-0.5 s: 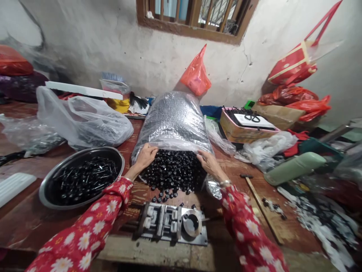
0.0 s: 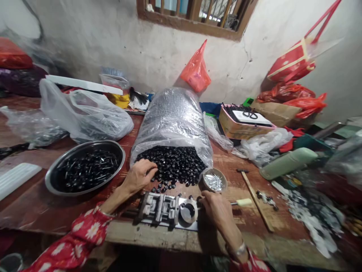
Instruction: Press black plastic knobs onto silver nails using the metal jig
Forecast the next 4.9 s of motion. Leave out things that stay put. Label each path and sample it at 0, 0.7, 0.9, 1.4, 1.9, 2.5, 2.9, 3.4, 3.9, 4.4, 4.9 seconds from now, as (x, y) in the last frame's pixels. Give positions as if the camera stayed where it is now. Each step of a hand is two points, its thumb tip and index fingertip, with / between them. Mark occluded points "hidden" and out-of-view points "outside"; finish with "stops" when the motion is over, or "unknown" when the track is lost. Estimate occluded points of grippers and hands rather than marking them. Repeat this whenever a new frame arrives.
small black plastic knob: hidden hidden (157, 185) (156, 187) (154, 182) (149, 210) stops
left hand: (156, 169)/(157, 169) (155, 189)/(158, 189) (153, 188)/(158, 186) (154, 188)/(157, 187) (154, 185)/(156, 184) (148, 210)/(155, 208) (148, 211)/(155, 206) (147, 211)/(153, 206) stops
right hand: (203, 197)/(204, 200) (202, 196)/(200, 192) (199, 204)/(196, 199) (187, 224)/(180, 217) (188, 221)/(185, 214) (175, 218)/(168, 212) (174, 220)/(168, 212) (171, 218)/(168, 211) stops

